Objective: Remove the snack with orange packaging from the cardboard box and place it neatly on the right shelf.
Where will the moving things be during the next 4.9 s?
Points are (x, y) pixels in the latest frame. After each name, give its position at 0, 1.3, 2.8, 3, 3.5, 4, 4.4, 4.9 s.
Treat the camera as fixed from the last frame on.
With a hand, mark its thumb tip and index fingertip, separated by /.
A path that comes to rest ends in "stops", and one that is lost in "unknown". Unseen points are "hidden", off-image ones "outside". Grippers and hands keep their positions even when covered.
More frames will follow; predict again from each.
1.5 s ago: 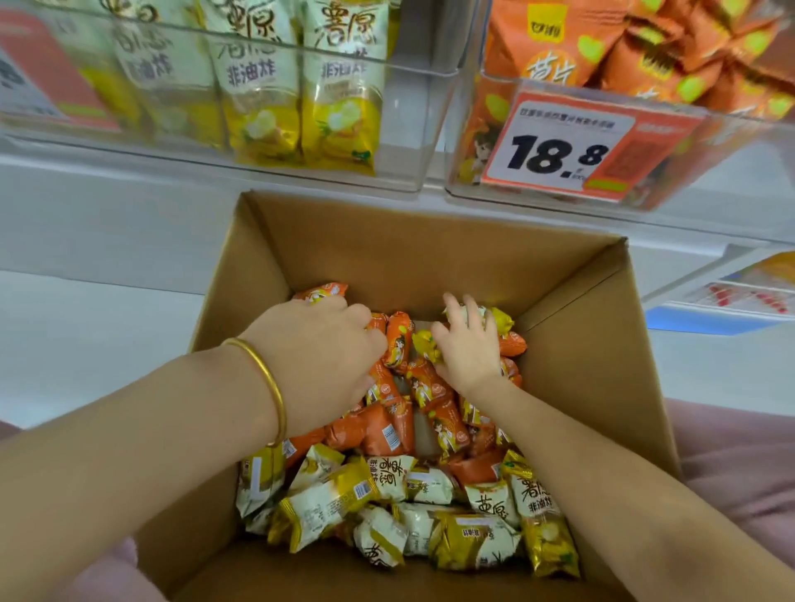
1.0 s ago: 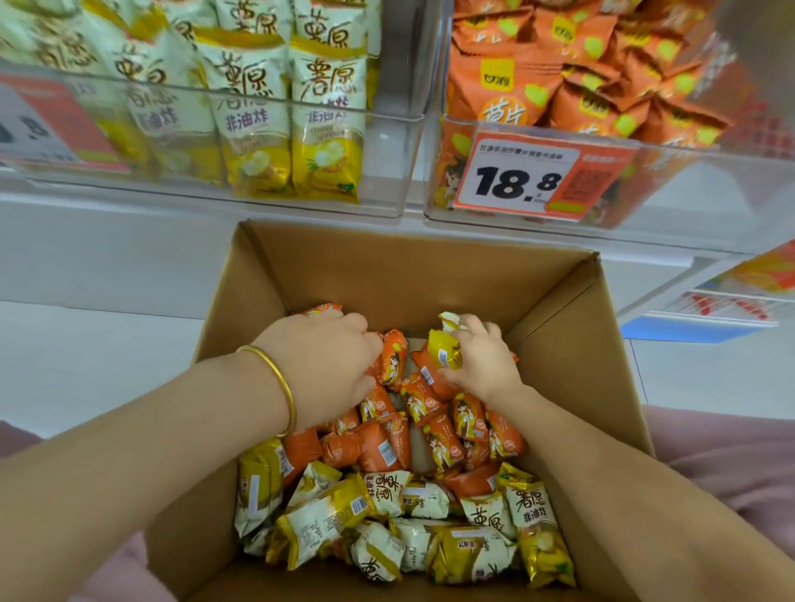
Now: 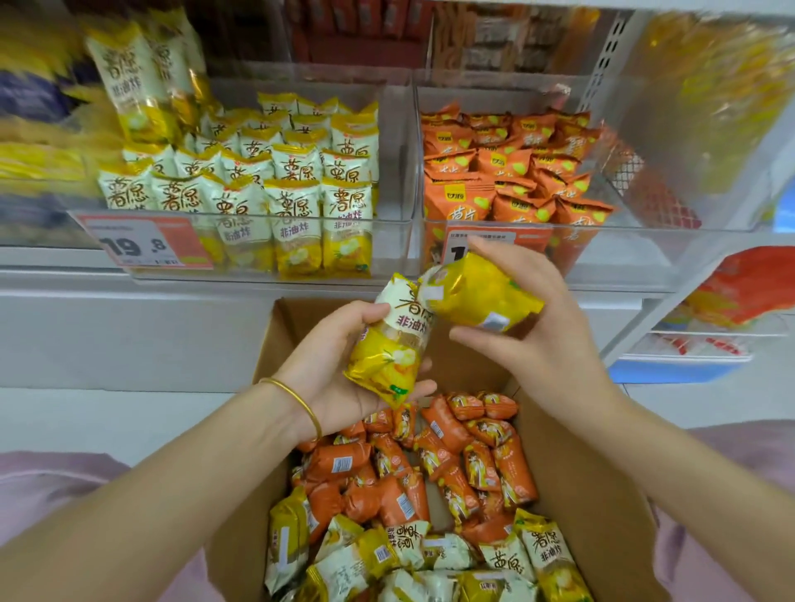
yellow and white snack packet: (393, 339) (186, 101) (116, 106) stops
yellow and white snack packet: (479, 295) (169, 99) (127, 95) (109, 97) (207, 66) (217, 64) (192, 44) (192, 44)
left hand: (395, 312)/(425, 327) (157, 90)/(170, 97) (60, 185)/(49, 134) (62, 187)/(55, 136) (171, 181)/(188, 166) (184, 188)/(201, 184) (180, 173)/(193, 165) (309, 366)/(321, 362)
right hand: (451, 333)/(466, 241) (132, 99)/(181, 83) (112, 102)/(143, 73) (90, 112)/(125, 71) (188, 85)/(250, 49) (211, 84)/(255, 43) (213, 83)/(249, 48) (397, 431)/(385, 420)

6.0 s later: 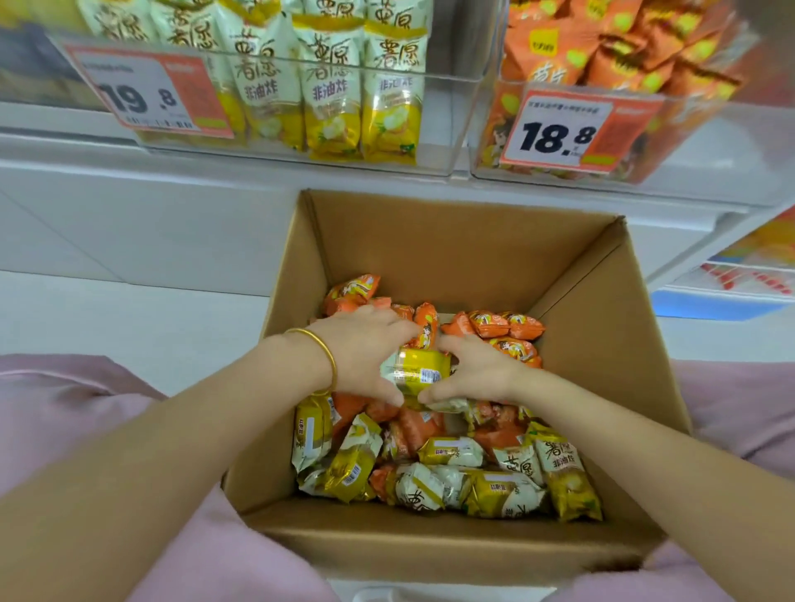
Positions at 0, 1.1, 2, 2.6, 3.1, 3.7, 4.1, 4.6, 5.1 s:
yellow and white snack packet: (415, 371) (407, 281) (243, 32) outside outside outside outside hidden hidden
yellow and white snack packet: (450, 400) (455, 305) outside outside outside outside outside stops
left hand: (404, 396)/(423, 324) (410, 270)/(405, 281) outside (162, 32)/outside (165, 22)/outside (162, 18)/outside (158, 15)/outside (324, 295)/(339, 282) (337, 271)/(348, 255)
right hand: (416, 397)/(426, 354) (448, 322)/(439, 230) (269, 77)/outside outside outside outside outside (388, 398)/(379, 382) (377, 442)/(347, 431)

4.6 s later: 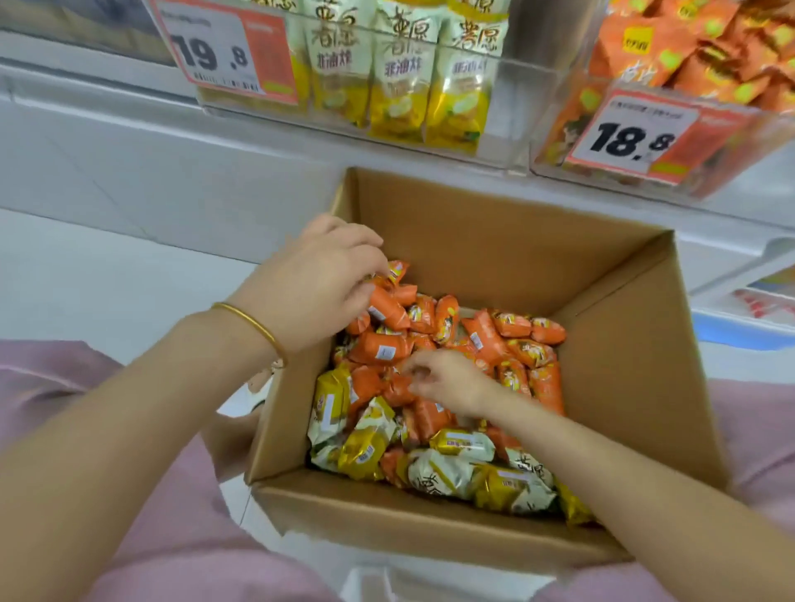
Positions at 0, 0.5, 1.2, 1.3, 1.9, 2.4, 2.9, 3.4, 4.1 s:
yellow and white snack packet: (329, 406) (329, 406) (365, 371) (371, 366) (409, 328) (430, 262) (441, 276) (433, 251) (441, 182)
yellow and white snack packet: (368, 438) (366, 452) (329, 452) (329, 450) (450, 387) (515, 306) (504, 251) (492, 273) (515, 182)
left hand: (370, 277)/(385, 266) (385, 254)/(395, 240) (389, 242)/(399, 222) (390, 244)/(399, 222) (431, 283)/(415, 307) (437, 276)/(427, 230) (454, 282)/(447, 238) (439, 277)/(448, 227) (456, 166)/(452, 133)
right hand: (410, 387)/(401, 370) (391, 428)/(361, 414) (345, 463)/(332, 422) (348, 467)/(337, 427) (467, 389)/(440, 339) (514, 338)/(509, 268) (496, 297)/(493, 213) (501, 304)/(488, 241) (542, 209)/(498, 133)

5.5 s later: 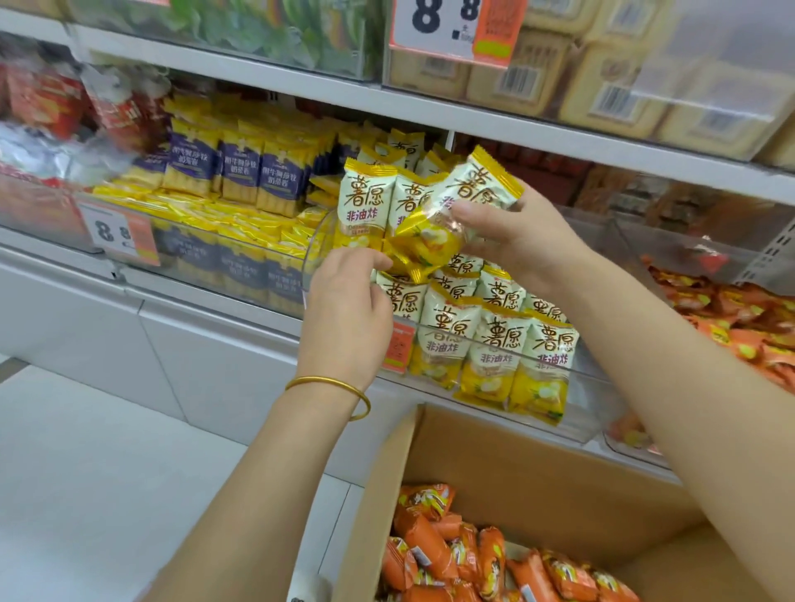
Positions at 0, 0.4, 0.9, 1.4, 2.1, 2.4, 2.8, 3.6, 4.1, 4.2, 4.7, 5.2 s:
yellow and white snack packet: (452, 215) (499, 235) (503, 221) (494, 180) (480, 183) (477, 184) (510, 167) stops
yellow and white snack packet: hidden hidden hidden hidden hidden hidden hidden outside outside outside (580, 591) (659, 567)
left hand: (367, 283)/(389, 261) (425, 290)/(432, 262) (426, 278)/(431, 255) (459, 299)/(452, 275) (456, 299)/(449, 278) (453, 301)/(447, 281) (477, 311)/(474, 289) outside outside outside (559, 562)/(507, 533) (611, 557)/(588, 517)
right hand: (440, 219)/(448, 196) (491, 218)/(484, 212) (497, 205)/(497, 196) (485, 162)/(519, 159) (466, 200)/(500, 178) (474, 207)/(500, 161) (510, 254)/(523, 204) outside outside outside outside outside/(666, 538)

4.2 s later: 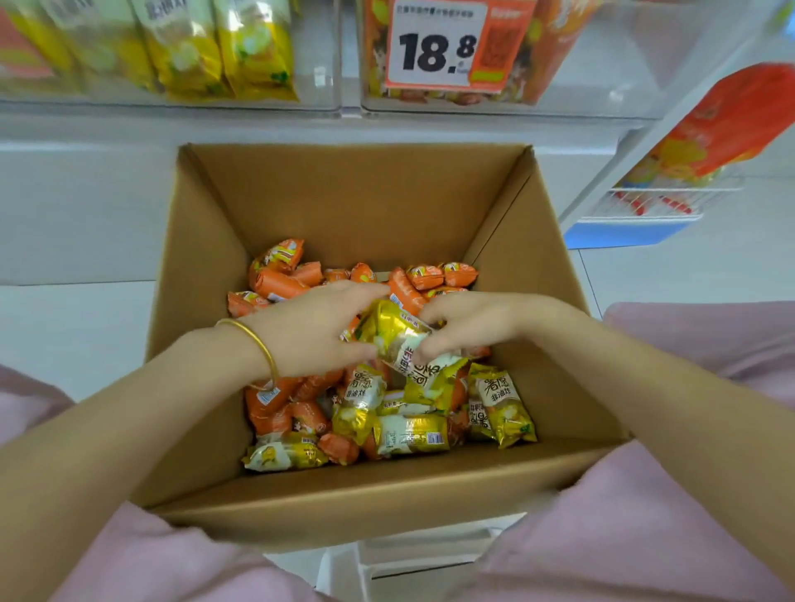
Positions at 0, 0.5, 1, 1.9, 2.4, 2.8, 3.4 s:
yellow and white snack packet: (397, 333) (330, 243) (330, 166) outside outside stops
yellow and white snack packet: (436, 375) (423, 291) (379, 205) outside outside outside outside
left hand: (379, 343)/(398, 280) (327, 234)/(295, 235) (324, 192)/(324, 175) outside outside outside outside
right hand: (406, 358)/(423, 356) (413, 277)/(420, 252) (400, 186)/(376, 157) outside outside outside outside

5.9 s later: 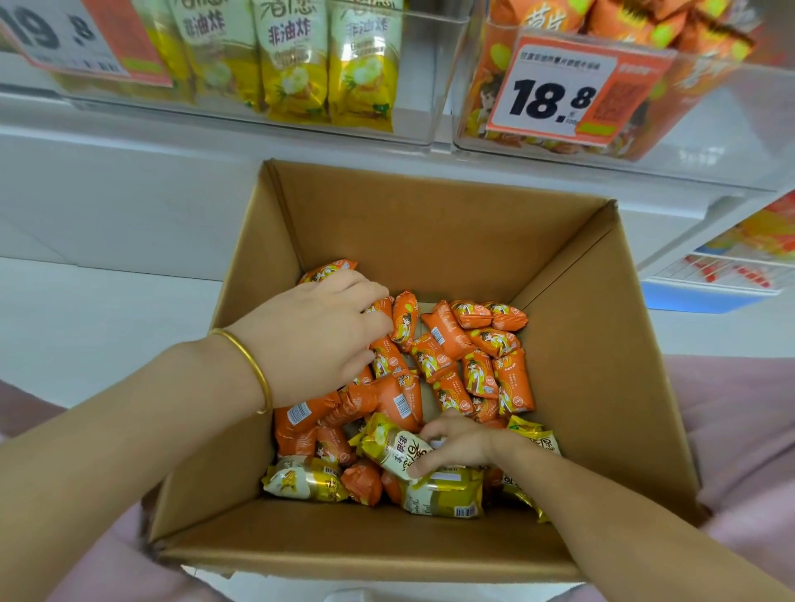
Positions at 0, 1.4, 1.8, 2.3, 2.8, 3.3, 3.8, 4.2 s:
yellow and white snack packet: (394, 448) (380, 247) (396, 236) (403, 204) (363, 83) outside outside outside
yellow and white snack packet: (445, 444) (475, 275) (455, 277) (458, 254) (463, 138) outside outside outside
left hand: (386, 340)/(403, 316) (381, 249)/(372, 234) (404, 245)/(393, 224) (412, 248)/(391, 200) (381, 135)/(349, 66) outside outside outside
right hand: (406, 473)/(409, 451) (490, 252)/(477, 259) (476, 226)/(460, 242) (455, 176)/(443, 158) (402, 18)/(412, 9) outside outside outside

